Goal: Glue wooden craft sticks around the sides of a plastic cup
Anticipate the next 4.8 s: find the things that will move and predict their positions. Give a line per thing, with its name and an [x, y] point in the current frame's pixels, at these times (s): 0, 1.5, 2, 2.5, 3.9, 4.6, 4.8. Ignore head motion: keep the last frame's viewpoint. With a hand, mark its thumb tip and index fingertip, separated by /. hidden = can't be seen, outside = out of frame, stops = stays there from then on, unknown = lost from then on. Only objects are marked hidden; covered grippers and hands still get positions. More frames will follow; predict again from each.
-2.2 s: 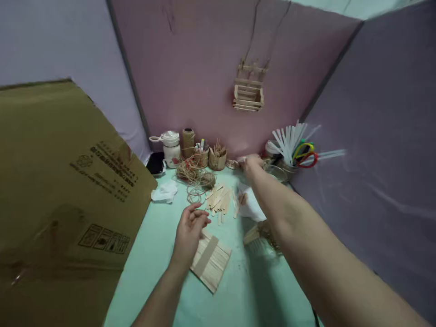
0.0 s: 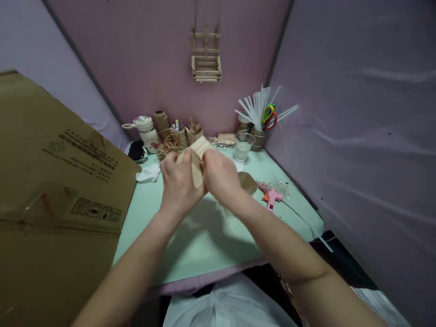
flat bundle of wooden craft sticks: [197, 159] [265, 165] hidden hidden [264, 168] stops
brown paper band: [196, 166] [309, 180] hidden hidden hidden hidden hidden
single wooden craft stick: hidden hidden hidden hidden [203, 204] [200, 214] [202, 214]
pink hot glue gun: [272, 197] [272, 197] [272, 197] [272, 197] [293, 199] [232, 228] [228, 226]
left hand: [203, 177]/[190, 150] [263, 174]/[260, 163] unknown
right hand: [206, 161]/[204, 162] [321, 188]/[319, 193] unknown

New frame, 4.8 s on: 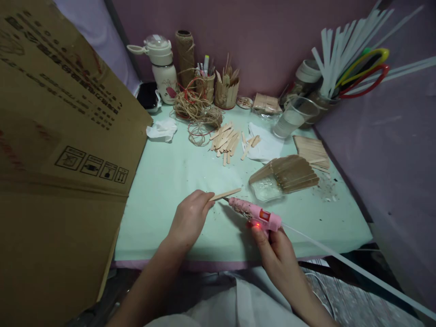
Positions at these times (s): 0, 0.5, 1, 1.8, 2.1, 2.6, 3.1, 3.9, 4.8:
single wooden craft stick: [225, 194] [225, 196] [225, 195] [226, 194] [226, 194] [225, 196] [226, 195] [251, 185] [251, 185]
pink hot glue gun: [259, 217] [256, 215] [256, 214] [264, 211] [265, 212] [267, 210] [363, 234] [329, 204] [332, 208]
left hand: [212, 199]/[216, 197] [213, 201]/[216, 200] [212, 202]/[215, 199] [211, 201]/[214, 199] [212, 201]/[215, 198] [213, 199]/[215, 197] [215, 199]/[218, 198] [248, 182]/[246, 184] [254, 182]/[248, 184]
right hand: [254, 226]/[249, 222] [250, 225]/[247, 226] [251, 222]/[247, 216] [257, 218]/[253, 206] [259, 218]/[254, 206] [262, 217]/[255, 208] [343, 232]/[330, 220] [327, 211]/[332, 212] [327, 217]/[335, 209]

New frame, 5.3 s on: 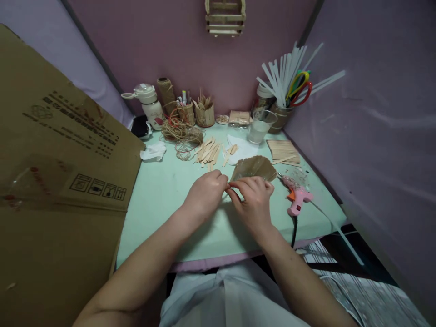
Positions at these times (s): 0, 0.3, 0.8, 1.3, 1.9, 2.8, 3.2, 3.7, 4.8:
single wooden craft stick: [228, 185] [227, 184] [235, 190] [250, 192] [248, 188] stops
left hand: [224, 184]/[223, 188] [223, 185]/[222, 189] [225, 165]/[242, 165] [243, 177]/[242, 183] [246, 177]/[246, 184] stops
right hand: [226, 186]/[228, 187] [226, 185]/[228, 187] [245, 192]/[243, 192] [260, 190]/[259, 191] [256, 185]/[256, 188] [255, 185]/[255, 184] [253, 184]/[255, 183] [256, 177]/[258, 181] [257, 178]/[258, 182]

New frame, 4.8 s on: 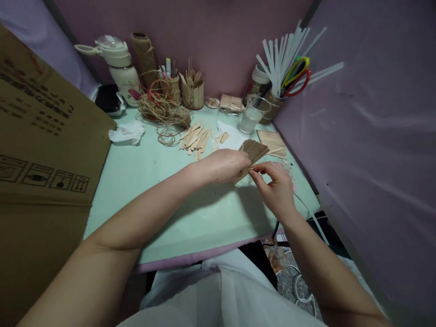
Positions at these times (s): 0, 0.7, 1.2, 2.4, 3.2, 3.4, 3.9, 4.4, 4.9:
left hand: [239, 171]/[240, 176] [239, 172]/[238, 175] [238, 172]/[238, 176] [243, 168]/[253, 159] [242, 178]/[243, 140] [245, 171]/[242, 143] [247, 171]/[242, 145] [239, 189]/[242, 144] [237, 191]/[242, 143]
right hand: [250, 170]/[251, 174] [243, 177]/[247, 167] [239, 179]/[248, 163] [239, 183]/[264, 162] [234, 185]/[258, 159] [238, 184]/[257, 158] [241, 183]/[257, 159] [239, 183]/[254, 162] [237, 185]/[255, 161]

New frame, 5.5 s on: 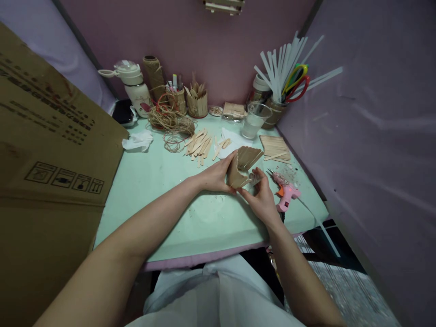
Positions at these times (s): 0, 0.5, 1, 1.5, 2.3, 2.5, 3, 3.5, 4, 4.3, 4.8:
right hand: [239, 187]/[254, 167] [239, 187]/[255, 167] [251, 188]/[266, 169] [249, 180]/[249, 177] [247, 180]/[248, 176] [247, 181]/[247, 176] [256, 185]/[269, 169] [239, 193]/[254, 169] stops

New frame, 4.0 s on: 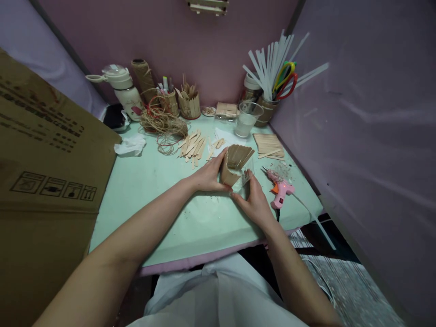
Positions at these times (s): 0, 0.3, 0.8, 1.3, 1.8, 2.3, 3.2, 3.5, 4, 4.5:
plastic cup lined with craft sticks: [236, 167] [237, 168] [237, 168] [239, 170] [238, 172] [237, 174] stops
left hand: [232, 193]/[231, 146] [231, 192]/[232, 147] [231, 192]/[234, 148] [227, 189]/[237, 158] [223, 181]/[211, 158] [210, 165]/[216, 156] [208, 160]/[221, 155] [203, 162]/[214, 157] [201, 165]/[209, 161] [204, 165]/[209, 161]
right hand: [233, 192]/[246, 168] [233, 193]/[245, 168] [233, 193]/[245, 169] [233, 199]/[248, 175] [240, 190]/[260, 167] [237, 190]/[244, 178] [237, 189]/[244, 181] [238, 190]/[247, 178] [275, 179]/[282, 161] [270, 144]/[268, 143]

